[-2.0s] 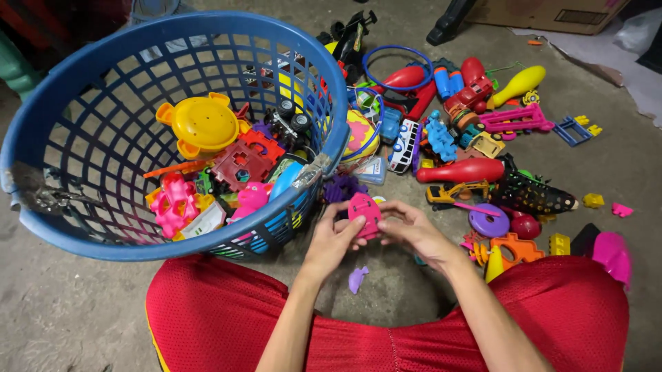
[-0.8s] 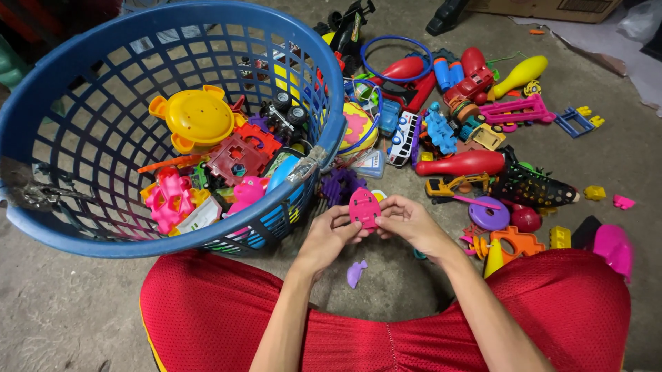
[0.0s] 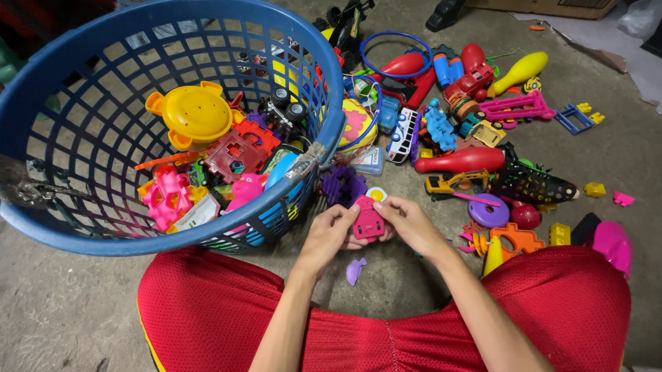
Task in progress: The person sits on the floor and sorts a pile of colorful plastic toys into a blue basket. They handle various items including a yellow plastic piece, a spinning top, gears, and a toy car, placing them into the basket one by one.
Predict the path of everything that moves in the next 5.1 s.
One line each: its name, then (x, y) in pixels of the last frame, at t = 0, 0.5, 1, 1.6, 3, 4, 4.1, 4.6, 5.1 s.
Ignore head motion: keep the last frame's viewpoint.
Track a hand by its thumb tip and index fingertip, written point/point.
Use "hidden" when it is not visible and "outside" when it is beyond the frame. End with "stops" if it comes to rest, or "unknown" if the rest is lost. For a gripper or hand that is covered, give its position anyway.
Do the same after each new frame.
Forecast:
small flat pink plastic piece: (367, 218) (367, 217) (368, 218) (372, 217) (227, 134) hidden hidden hidden hidden
toy broom with pink head and orange handle: (613, 246) (613, 246) (613, 246) (613, 246) (613, 246) (613, 246) (613, 246) (613, 246) (632, 225)
left hand: (353, 207)/(359, 221) (358, 213)/(360, 220) (358, 209)/(360, 220) (358, 212)/(363, 217) (211, 116)/(204, 135) (341, 191)/(342, 186) (402, 228)/(391, 224) (359, 277)/(362, 255) (354, 291)/(359, 268)
right hand: (378, 207)/(376, 219) (377, 212)/(376, 218) (376, 210)/(376, 220) (385, 209)/(382, 220) (220, 112)/(226, 124) (504, 145)/(500, 147) (525, 168)/(519, 171) (607, 244)/(615, 251) (641, 247)/(636, 259)

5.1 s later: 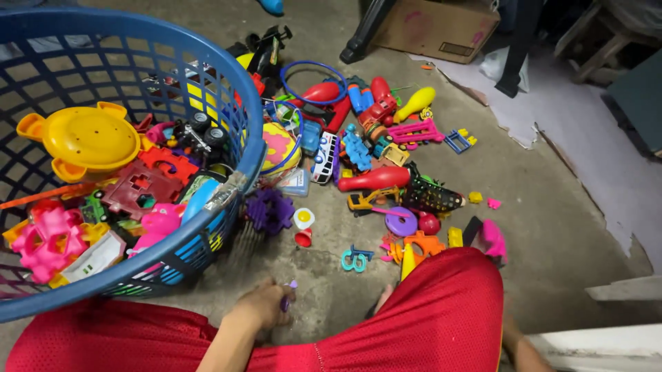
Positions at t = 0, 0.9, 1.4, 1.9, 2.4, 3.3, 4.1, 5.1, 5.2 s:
toy broom with pink head and orange handle: (494, 242) (435, 223) (366, 125) (273, 91) (300, 147) (257, 97) (310, 181) (375, 201) (373, 216)
red square interlocking tile: hidden hidden hidden hidden hidden hidden (325, 175) (314, 232) (315, 245)
red bowling pin: (379, 179) (344, 177) (336, 187) stops
purple plastic disc: (401, 221) (371, 268) (363, 302) stops
yellow and pink foam toy with blue rim: (277, 148) (277, 148) (277, 148) (277, 148) (278, 155) (290, 163) (323, 201) (333, 213) (333, 227)
white and blue toy bus: (325, 157) (325, 157) (325, 157) (325, 157) (321, 156) (343, 168) stops
yellow toy excavator: (372, 200) (345, 208) (322, 225) (322, 225) (322, 225) (322, 225) hidden hidden hidden
black perforated toy: (431, 194) (397, 229) (416, 251) stops
left hand: (287, 325)/(291, 300) (295, 300)/(289, 281) (294, 264)/(280, 246) (301, 263)/(281, 254) (300, 264)/(283, 252) (294, 269)/(278, 259) (270, 242)/(260, 237) (331, 259)/(307, 227) (335, 274)/(309, 242)
right hand: (519, 248)/(518, 258) (475, 238)/(469, 230) (397, 150)/(396, 134) (306, 119)/(301, 100) (362, 174)/(348, 156) (278, 124)/(277, 114) (350, 192)/(340, 177) (388, 231)/(383, 212) (389, 247)/(386, 233)

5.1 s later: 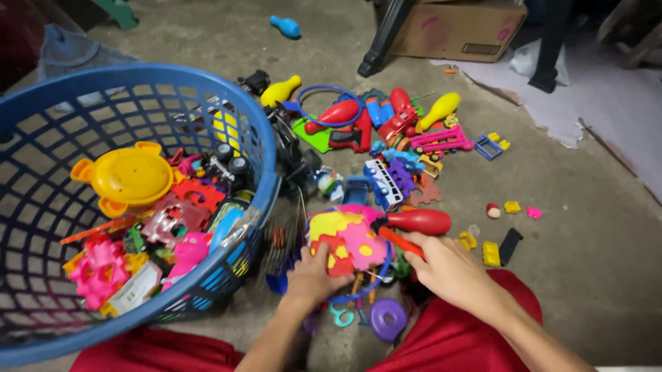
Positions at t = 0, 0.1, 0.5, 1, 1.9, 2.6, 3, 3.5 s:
toy broom with pink head and orange handle: (387, 232) (386, 247) (416, 214) (399, 222) (399, 233) stops
red square interlocking tile: (333, 254) (335, 268) (319, 278) (322, 273) (337, 264) (342, 267) (343, 262) (332, 252)
yellow and pink foam toy with blue rim: (350, 238) (350, 252) (338, 297) stops
left hand: (352, 281)/(328, 248) (357, 297)/(331, 263) (332, 306)/(308, 267) (341, 300)/(313, 262) (297, 262)/(324, 264) (313, 264)/(315, 256) (318, 268)/(315, 252) (310, 270)/(300, 244)
right hand: (408, 255)/(402, 235) (410, 272)/(406, 256) (444, 240)/(447, 225) (405, 238)/(412, 216) (363, 266)/(354, 255) (375, 258)/(368, 249) (374, 263)/(371, 249) (367, 256)/(360, 237)

